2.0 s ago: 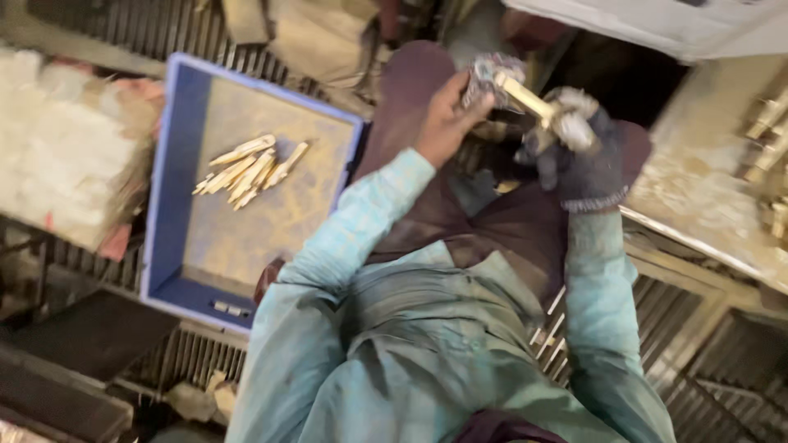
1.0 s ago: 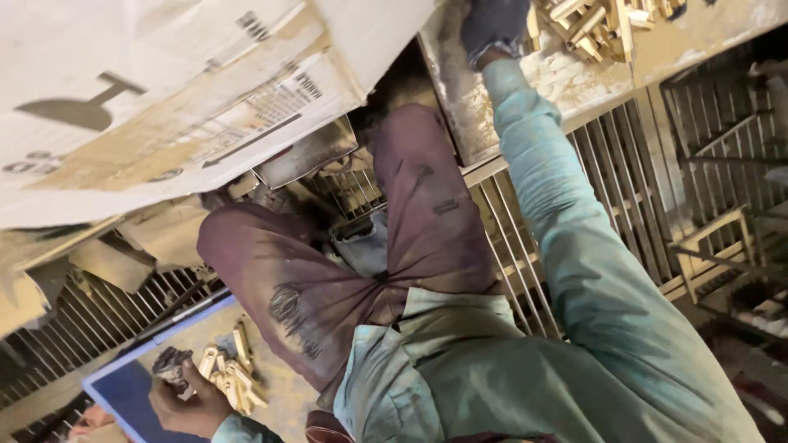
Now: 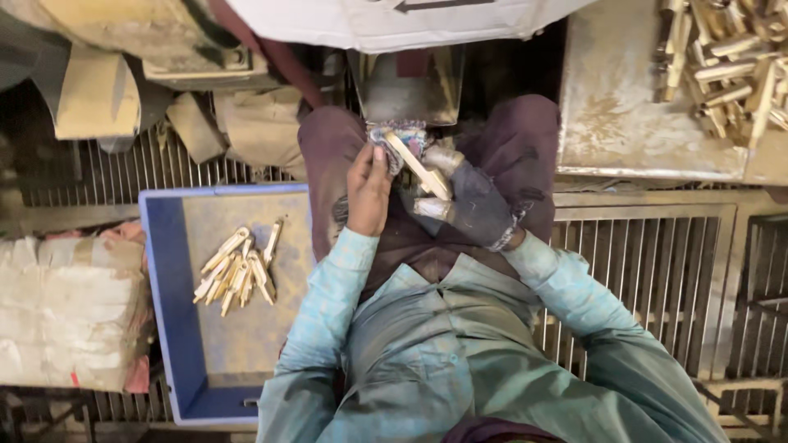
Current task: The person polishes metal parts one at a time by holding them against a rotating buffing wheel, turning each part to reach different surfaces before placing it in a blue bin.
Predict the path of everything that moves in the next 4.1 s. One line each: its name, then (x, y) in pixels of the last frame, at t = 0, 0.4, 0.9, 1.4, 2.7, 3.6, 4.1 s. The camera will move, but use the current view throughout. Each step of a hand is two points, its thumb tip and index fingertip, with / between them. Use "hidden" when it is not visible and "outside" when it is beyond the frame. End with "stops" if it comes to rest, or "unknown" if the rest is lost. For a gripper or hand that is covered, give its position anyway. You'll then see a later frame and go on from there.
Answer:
patterned cloth rag: (396, 141) (402, 99) (408, 99) (400, 101) (387, 95) (386, 94) (365, 133)
brass handle part: (416, 165) (403, 121) (404, 107) (405, 95) (395, 107) (387, 105) (399, 135)
left hand: (379, 149)/(391, 134) (385, 98)/(390, 90) (395, 89)/(402, 89) (391, 97)/(397, 104) (387, 94)/(390, 88) (372, 94)/(386, 91) (372, 134)/(367, 120)
right hand: (422, 208)/(422, 160) (391, 159)/(389, 135) (390, 139)/(391, 127) (389, 81)/(381, 96) (380, 137)/(387, 127) (372, 112)/(369, 122) (408, 169)/(419, 126)

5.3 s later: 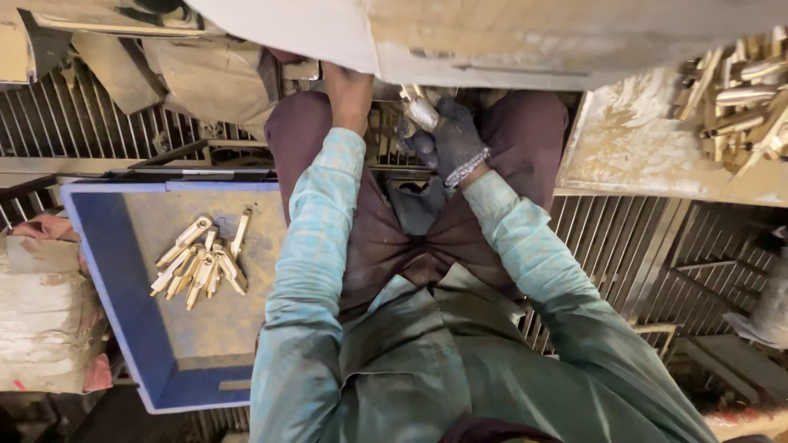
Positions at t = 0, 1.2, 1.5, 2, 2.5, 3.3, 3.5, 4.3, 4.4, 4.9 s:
brass handle part: (414, 98) (427, 98) (438, 95) (467, 118) (439, 109) (424, 96) (426, 93) (437, 97) (426, 99) (429, 104)
left hand: (371, 56)/(350, 45) (387, 98)/(391, 93) (395, 94)/(392, 88) (400, 120)/(398, 108) (387, 121)/(380, 97) (387, 93)/(388, 97) (388, 92)/(392, 97) (389, 115)/(385, 94) (387, 107)/(384, 92) (394, 95)/(388, 88)
right hand: (414, 105)/(409, 115) (465, 93)/(481, 70) (458, 94)/(471, 74) (484, 125)/(485, 97) (465, 121)/(457, 107) (470, 89)/(466, 78) (468, 88)/(462, 80) (468, 101)/(462, 93) (472, 98)/(461, 82) (472, 97)/(475, 84)

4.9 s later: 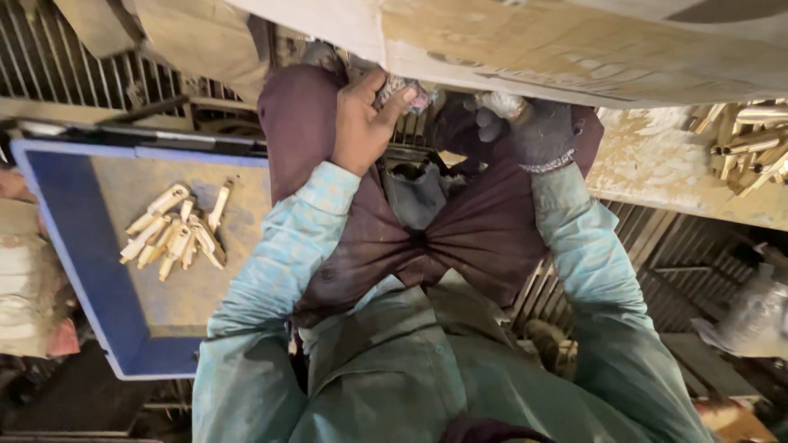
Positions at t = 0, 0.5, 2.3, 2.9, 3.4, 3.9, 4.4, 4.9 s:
patterned cloth rag: (405, 95) (407, 104) (220, 222) (231, 191) (351, 179) (440, 191) (458, 111) (441, 96)
brass handle part: (437, 67) (442, 72) (279, 161) hidden hidden (156, 172) stops
brass handle part: hidden hidden hidden hidden (699, 168) (460, 235) (459, 141) (445, 117)
left hand: (410, 88)/(404, 78) (408, 101)/(409, 90) (274, 243)/(248, 238) (240, 212)/(217, 201) (402, 164)/(397, 148) (424, 202)/(427, 179) (438, 117)/(446, 88) (439, 96)/(443, 87)
right hand: (493, 99)/(496, 84) (488, 119)/(501, 88) (385, 275)/(370, 242) (751, 155)/outside (706, 192)/(707, 169) (458, 294)/(481, 247) (446, 207)/(438, 167) (420, 161)/(422, 136)

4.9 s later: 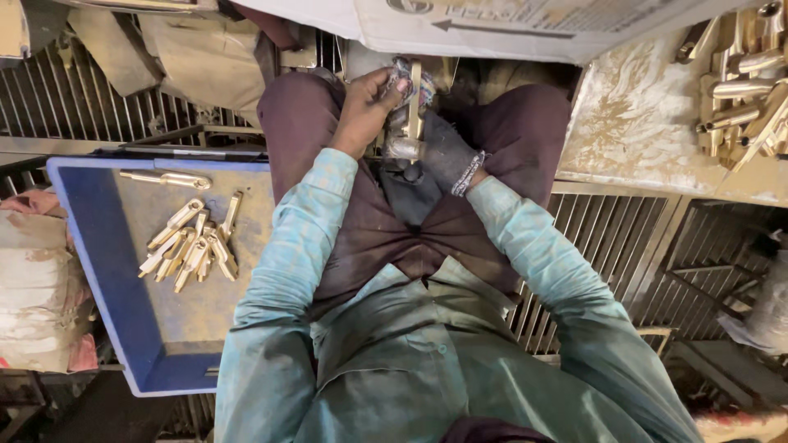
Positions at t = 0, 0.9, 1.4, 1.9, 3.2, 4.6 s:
patterned cloth rag: (410, 86) (410, 104) (404, 154) (407, 80) (366, 152) hidden
brass handle part: (414, 105) (415, 137) (427, 157) (415, 98) (403, 174) (405, 62)
left hand: (407, 86)/(412, 79) (388, 104)/(402, 94) (411, 165)/(395, 128) (408, 85)/(409, 71) (375, 161)/(374, 136) (362, 27)/(342, 35)
right hand: (393, 145)/(394, 123) (412, 193)/(397, 168) (406, 199)/(428, 142) (397, 138)/(393, 116) (429, 225)/(410, 184) (401, 74)/(399, 82)

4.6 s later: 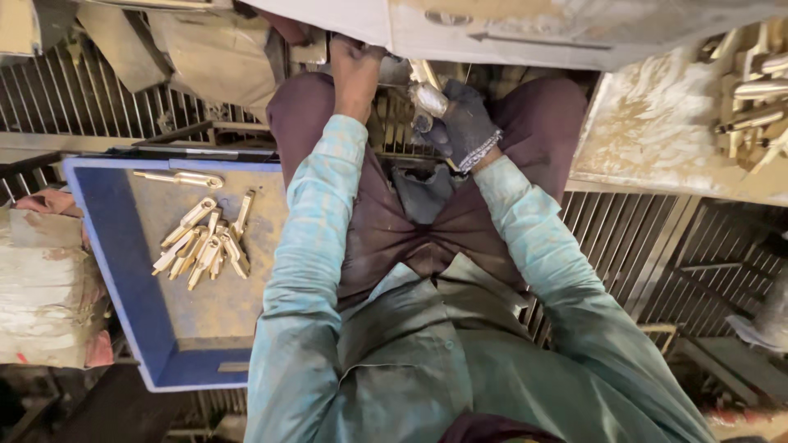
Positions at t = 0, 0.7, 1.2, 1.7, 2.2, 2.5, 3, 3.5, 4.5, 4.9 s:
patterned cloth rag: hidden (402, 138) (405, 144) (408, 150) (412, 156) (409, 94) (409, 88) (406, 99) (404, 86) (402, 92)
brass handle part: (424, 76) (469, 152) (424, 81) (429, 87) (480, 167) (451, 82) (458, 91) (467, 101) (444, 83) (436, 77)
left hand: (380, 41)/(359, 48) (404, 161)/(399, 121) (370, 42)/(352, 27) (383, 44)/(370, 28) (416, 177)/(403, 134) (406, 90)/(410, 81) (407, 70)/(412, 73) (406, 113)/(400, 81) (401, 70)/(401, 59) (402, 79)/(404, 83)
right hand: (422, 89)/(418, 97) (496, 178)/(514, 144) (435, 100)/(425, 99) (444, 104)/(426, 109) (506, 194)/(526, 157) (489, 87)/(479, 89) (483, 82)/(491, 67) (481, 121)/(505, 81) (480, 81)/(481, 68) (476, 81)/(472, 76)

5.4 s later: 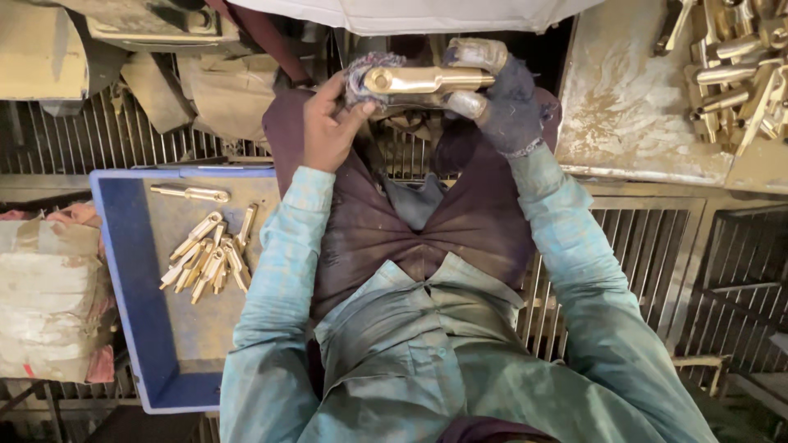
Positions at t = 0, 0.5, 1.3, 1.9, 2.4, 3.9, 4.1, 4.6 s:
patterned cloth rag: (369, 81) (371, 74) (385, 78) (377, 90) (387, 71) hidden hidden (384, 219)
brass handle part: (426, 80) (404, 58) (415, 62) (431, 94) (412, 56) (161, 280) stops
left hand: (373, 104)/(363, 71) (367, 68)/(370, 67) (381, 66)/(386, 71) (378, 113)/(375, 82) (382, 67)/(392, 60) (395, 237)/(398, 221) (397, 233)/(400, 217) (391, 231)/(382, 211)
right hand: (446, 97)/(462, 50) (457, 62)/(452, 44) (472, 72)/(470, 48) (457, 112)/(471, 73) (465, 73)/(457, 55) (314, 290)/(286, 248) (323, 303)/(291, 272) (559, 127)/(578, 96)

